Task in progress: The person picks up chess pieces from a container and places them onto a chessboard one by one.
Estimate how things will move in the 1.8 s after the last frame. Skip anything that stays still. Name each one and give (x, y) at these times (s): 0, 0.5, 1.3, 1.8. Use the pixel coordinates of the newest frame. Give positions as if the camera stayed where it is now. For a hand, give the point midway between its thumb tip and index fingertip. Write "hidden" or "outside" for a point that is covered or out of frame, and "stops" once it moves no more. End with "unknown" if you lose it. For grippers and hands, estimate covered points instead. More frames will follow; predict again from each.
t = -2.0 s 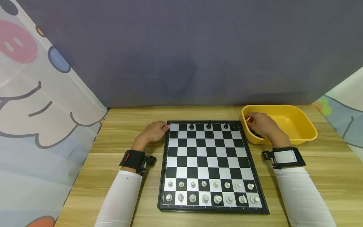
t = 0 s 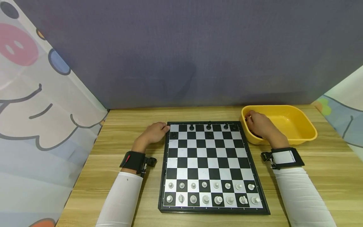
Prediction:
black chess pawn: hidden (249, 113) (240, 111) (234, 120)
right hand: (250, 117) (253, 110) (243, 112) (236, 118)

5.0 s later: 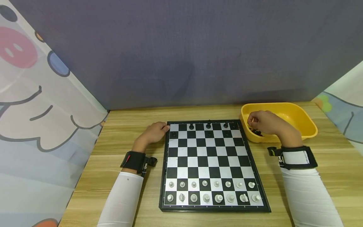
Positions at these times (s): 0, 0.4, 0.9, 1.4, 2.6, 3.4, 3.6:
black chess knight: hidden hidden hidden hidden (246, 117) (227, 116) (216, 113)
right hand: (253, 126) (254, 132) (254, 131) (253, 129) (256, 115) (231, 113) (218, 111)

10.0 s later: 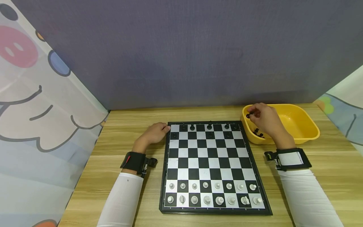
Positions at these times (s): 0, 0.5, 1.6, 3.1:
black chess bishop: (249, 115) (245, 113) (232, 115) (220, 123)
right hand: (253, 114) (250, 112) (237, 114) (222, 123)

